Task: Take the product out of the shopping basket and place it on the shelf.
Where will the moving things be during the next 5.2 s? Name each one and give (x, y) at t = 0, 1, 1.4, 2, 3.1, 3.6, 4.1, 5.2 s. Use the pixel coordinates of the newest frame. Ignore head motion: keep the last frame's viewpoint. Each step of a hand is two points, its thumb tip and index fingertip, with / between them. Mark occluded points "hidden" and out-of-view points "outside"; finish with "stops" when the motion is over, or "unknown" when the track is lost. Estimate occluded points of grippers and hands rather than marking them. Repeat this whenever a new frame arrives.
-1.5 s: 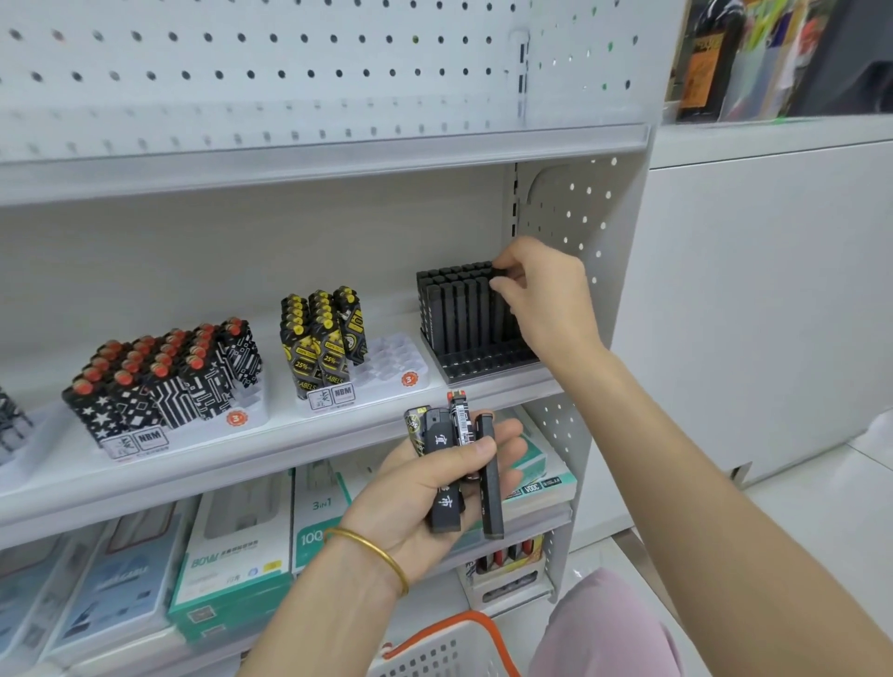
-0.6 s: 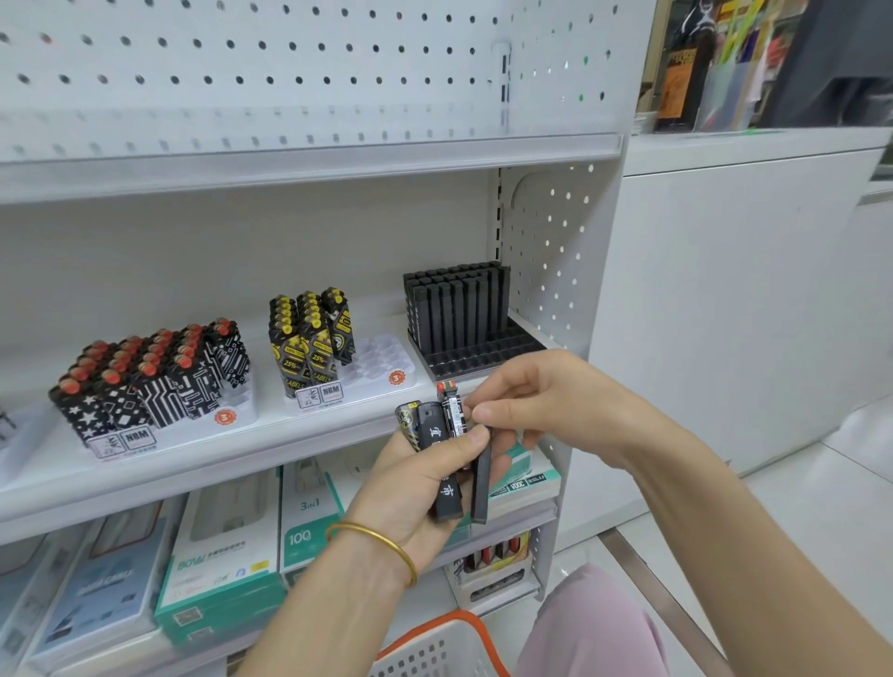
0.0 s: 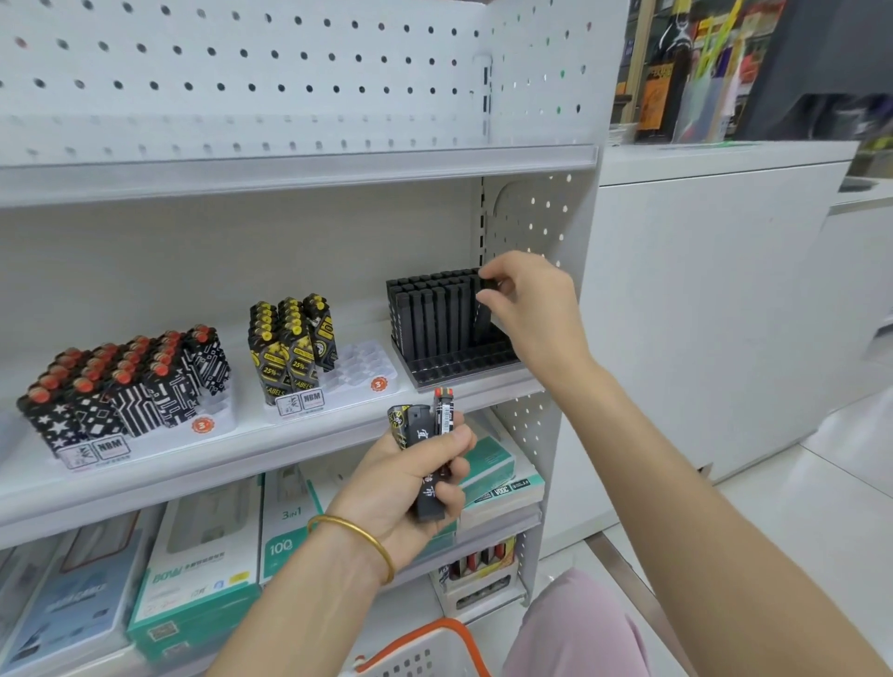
black-and-white patterned lighter with red top: (444, 417) (444, 417) (321, 399) (200, 364) (206, 371) stops
black lighter with white characters: (426, 465) (416, 459) (278, 474) (164, 507) (386, 433) (490, 306) (486, 308) (479, 303)
yellow-and-black lighter: (399, 426) (388, 423) (238, 440) (134, 482) (352, 441) (413, 432) stops
left hand: (477, 438)/(470, 420) (467, 443)/(450, 412) (340, 433)/(338, 411) (226, 482)/(229, 463) (409, 425)/(426, 413) (456, 425)/(448, 419) (452, 432)/(446, 415) (450, 441)/(454, 405)
right hand: (486, 289)/(483, 269) (439, 387)/(435, 381) (327, 385)/(311, 364) (200, 334)/(181, 322) (393, 398)/(372, 367) (494, 285)/(490, 262) (492, 302)/(478, 265) (491, 341)/(465, 327)

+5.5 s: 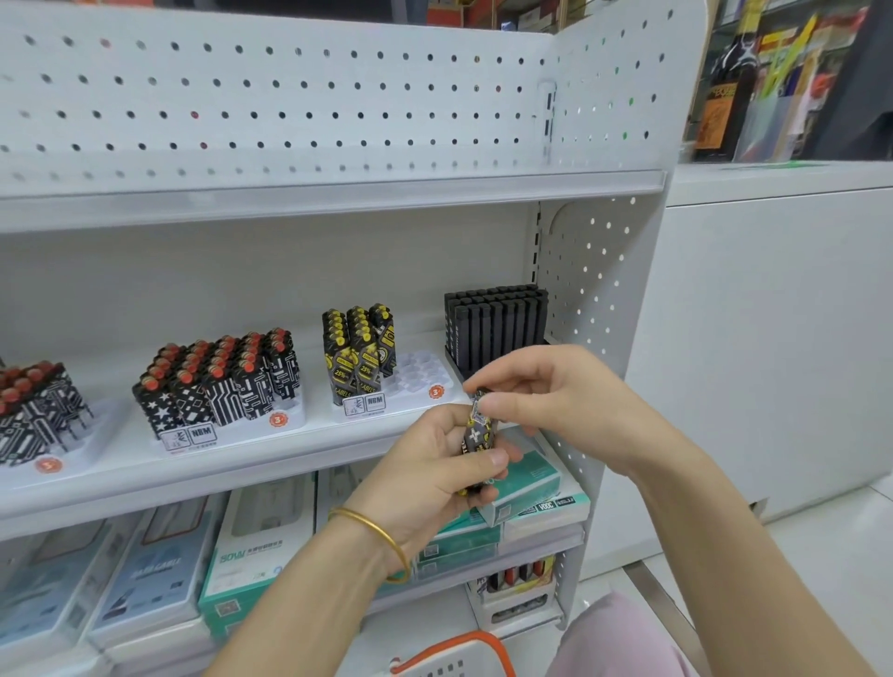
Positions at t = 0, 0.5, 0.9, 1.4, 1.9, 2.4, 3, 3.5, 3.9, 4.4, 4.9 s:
yellow-and-black lighter: (477, 442) (409, 410) (414, 410) (417, 348) (389, 343) (387, 352) stops
left hand: (506, 457)/(503, 420) (400, 410)/(398, 388) (398, 408)/(394, 377) (356, 386)/(379, 366) (338, 388)/(358, 333) (334, 386)/(355, 323) outside outside outside outside outside
right hand: (478, 400)/(464, 384) (426, 425)/(424, 402) (422, 388)/(394, 362) (419, 325)/(423, 306) (397, 310)/(384, 301) (419, 329)/(391, 295) outside outside outside outside outside

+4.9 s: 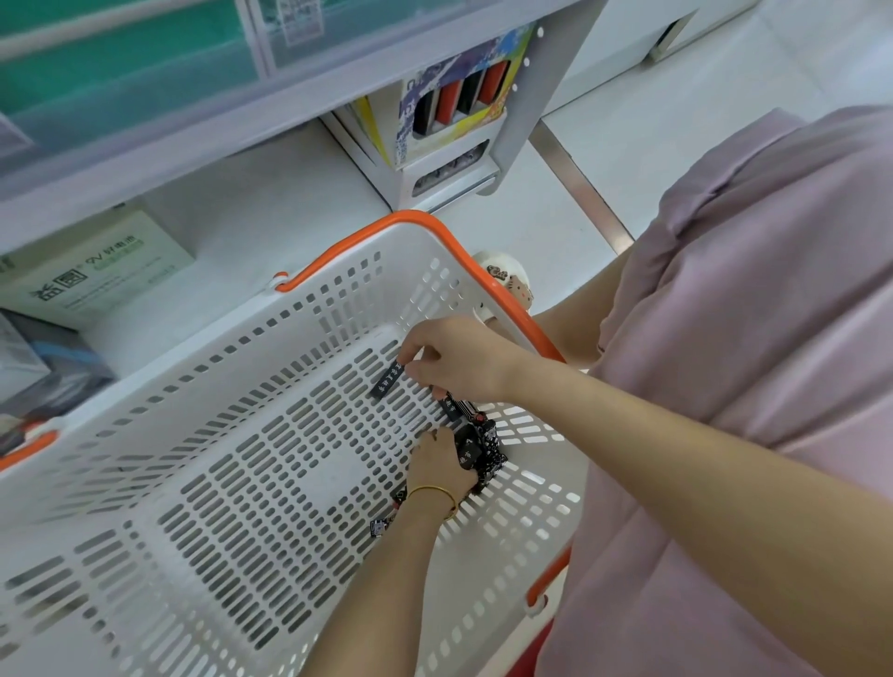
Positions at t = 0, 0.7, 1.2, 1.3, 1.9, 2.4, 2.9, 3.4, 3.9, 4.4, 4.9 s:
black lighter with white characters: hidden (391, 381) (295, 414) (267, 408) hidden hidden hidden hidden hidden hidden hidden
black lighter with white characters: hidden (362, 402) (233, 458) (183, 462) hidden hidden hidden hidden hidden hidden hidden
yellow-and-black lighter: hidden (395, 448) (330, 531) (317, 548) hidden hidden hidden hidden hidden hidden hidden
left hand: (469, 468)/(446, 437) (408, 401)/(416, 401) (370, 424)/(343, 402) (354, 417)/(323, 396) unknown
right hand: (408, 355)/(399, 359) (409, 300)/(385, 307) (364, 308)/(336, 293) (377, 254)/(324, 238) unknown

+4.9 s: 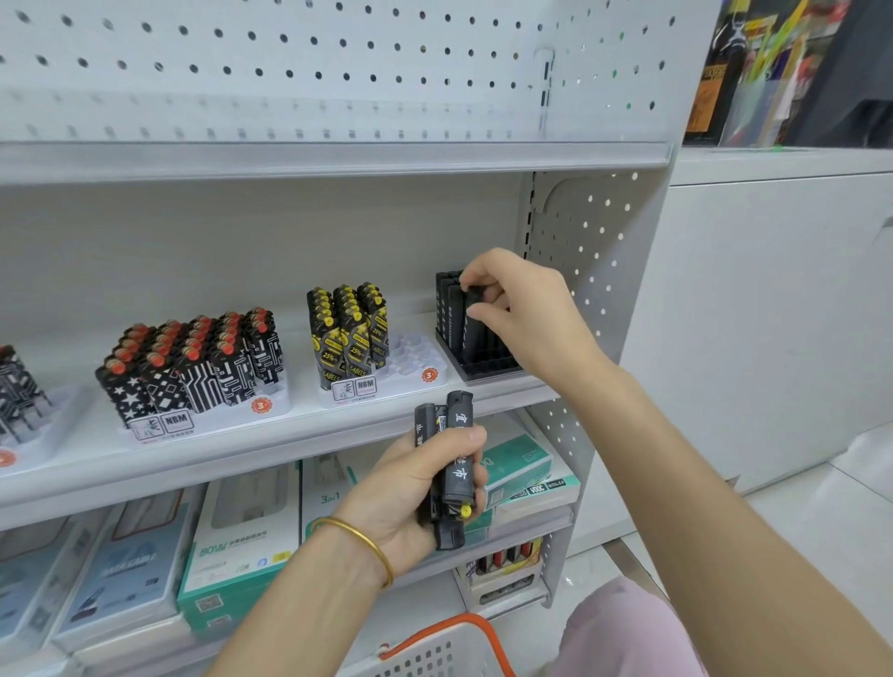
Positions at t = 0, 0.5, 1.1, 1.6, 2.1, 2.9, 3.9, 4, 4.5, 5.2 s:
black lighter with white characters: (459, 447) (457, 446) (492, 389) (483, 324) stops
black lighter with white characters: (426, 438) (422, 437) (436, 431) (431, 453) (433, 453) (517, 304) (491, 326) stops
black lighter with white characters: hidden hidden hidden hidden hidden (448, 454) (461, 459) (461, 457) (504, 400) (536, 310)
yellow-and-black lighter: (460, 510) (457, 510) (469, 470) (461, 480) (462, 473) (468, 485) (483, 481) (478, 481) (460, 473) (482, 443)
left hand: (494, 443)/(482, 443) (491, 443)/(475, 441) (491, 407)/(490, 431) (496, 450)/(495, 440) (502, 447)/(501, 419) (508, 436)/(500, 449) (513, 442)/(509, 436) (512, 442)/(502, 442) (506, 427)/(489, 416) (506, 421)/(509, 395)
right hand: (477, 304)/(463, 279) (477, 295)/(459, 284) (494, 344)/(490, 340) (488, 279)/(491, 274) (487, 302)/(473, 278) (535, 264)/(549, 261) (501, 298)/(488, 277) (507, 301)/(491, 284) (524, 361)/(531, 371) (538, 300)/(552, 263)

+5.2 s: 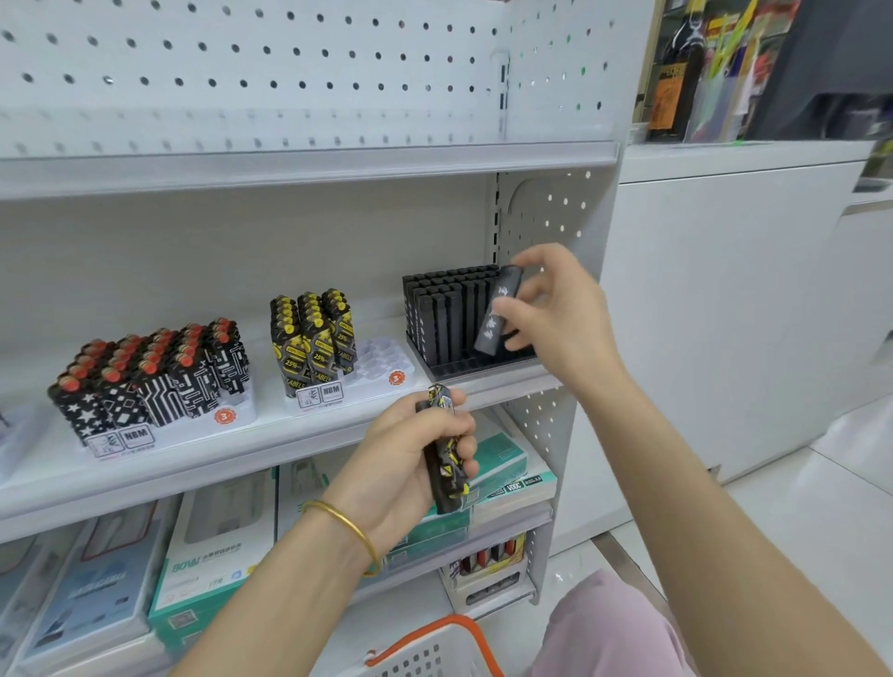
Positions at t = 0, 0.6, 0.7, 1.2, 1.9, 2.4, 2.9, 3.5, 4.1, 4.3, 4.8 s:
black lighter with white characters: (498, 310) (468, 320) (468, 321) (470, 323) hidden hidden hidden hidden hidden hidden hidden
yellow-and-black lighter: (448, 444) (458, 441) (459, 442) (443, 425) (427, 392) (365, 329) (343, 337) stops
black lighter with white characters: (437, 468) (441, 464) (441, 464) (430, 454) (386, 444) (357, 469) (359, 461) (362, 444) (450, 383) (489, 377) (502, 302)
left hand: (469, 420)/(472, 395) (460, 444)/(481, 406) (464, 441)/(481, 408) (445, 404)/(458, 396) (409, 397)/(393, 390) (364, 457)/(359, 423) (369, 447)/(388, 409) (373, 430)/(379, 391) (445, 384)/(418, 345) (480, 370)/(447, 314) (436, 321)/(451, 275)
right hand: (500, 300)/(511, 263) (480, 305)/(474, 279) (487, 305)/(475, 280) (488, 298)/(468, 270) (453, 327)/(443, 328) (379, 304)/(362, 285) (348, 293)/(324, 289) (371, 299)/(347, 286) (483, 404)/(490, 387) (487, 356)/(472, 320) (510, 275)/(512, 251)

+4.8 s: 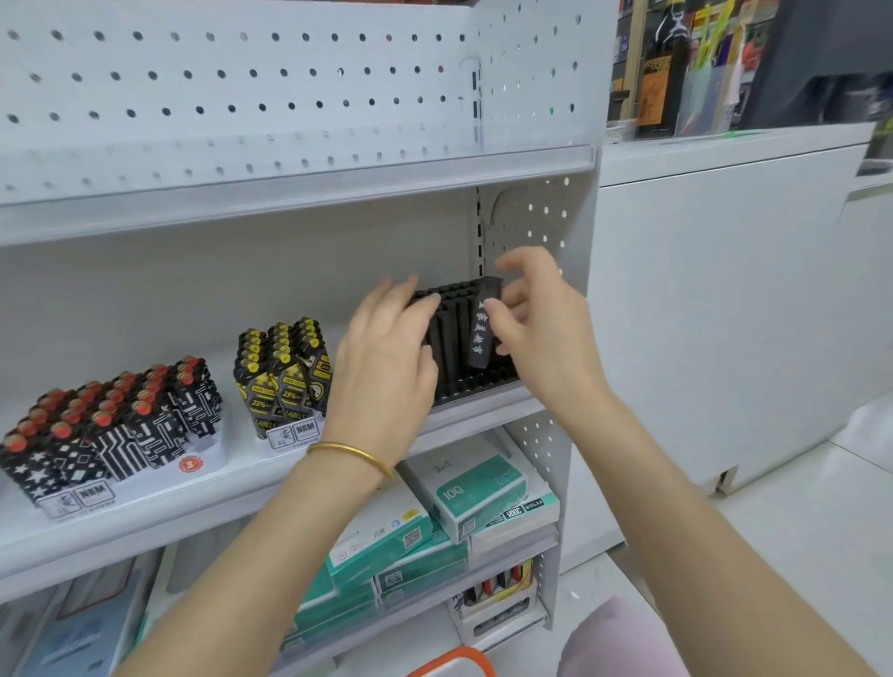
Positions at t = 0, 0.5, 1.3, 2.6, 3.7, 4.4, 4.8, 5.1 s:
black lighter with white characters: (483, 324) (465, 340) (460, 342) hidden hidden hidden hidden hidden
left hand: (415, 347)/(428, 298) (416, 368)/(438, 308) (412, 370)/(436, 310) outside outside outside outside outside
right hand: (489, 295)/(490, 269) (474, 326)/(457, 292) (470, 320)/(450, 295) outside outside stops

